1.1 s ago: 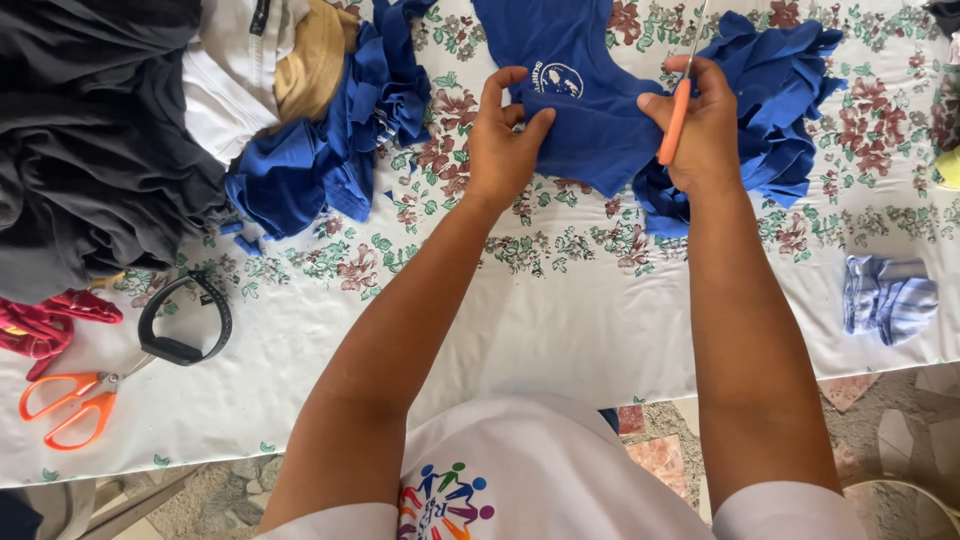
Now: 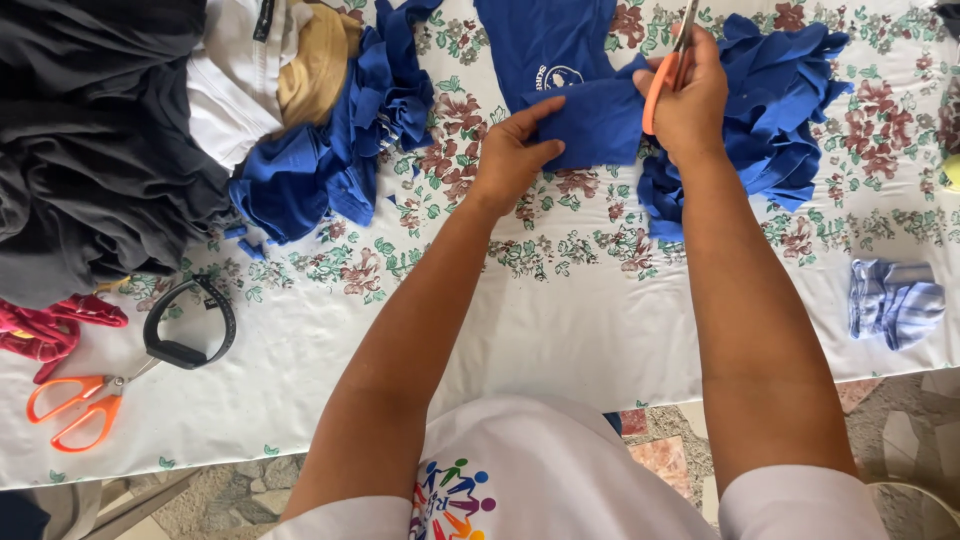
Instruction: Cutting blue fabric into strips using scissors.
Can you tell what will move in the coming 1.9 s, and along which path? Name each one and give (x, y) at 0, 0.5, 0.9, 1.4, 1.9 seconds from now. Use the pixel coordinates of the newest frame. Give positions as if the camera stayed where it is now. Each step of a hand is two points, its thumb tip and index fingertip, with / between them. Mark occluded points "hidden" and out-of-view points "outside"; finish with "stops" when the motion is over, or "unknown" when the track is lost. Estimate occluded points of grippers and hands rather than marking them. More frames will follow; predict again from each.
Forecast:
blue fabric piece with white logo: (570, 87) (559, 73) (562, 50) stops
long orange-handled scissors: (677, 54) (653, 70) (622, 158) (620, 153) (609, 152)
left hand: (561, 145)/(563, 107) (569, 103)/(578, 69) (534, 50)/(543, 8) (532, 58)/(539, 6) (536, 70)/outside
right hand: (637, 78)/(672, 31) (621, 95)/(650, 48) (638, 192)/(610, 181) (630, 176)/(600, 170) (612, 176)/(584, 164)

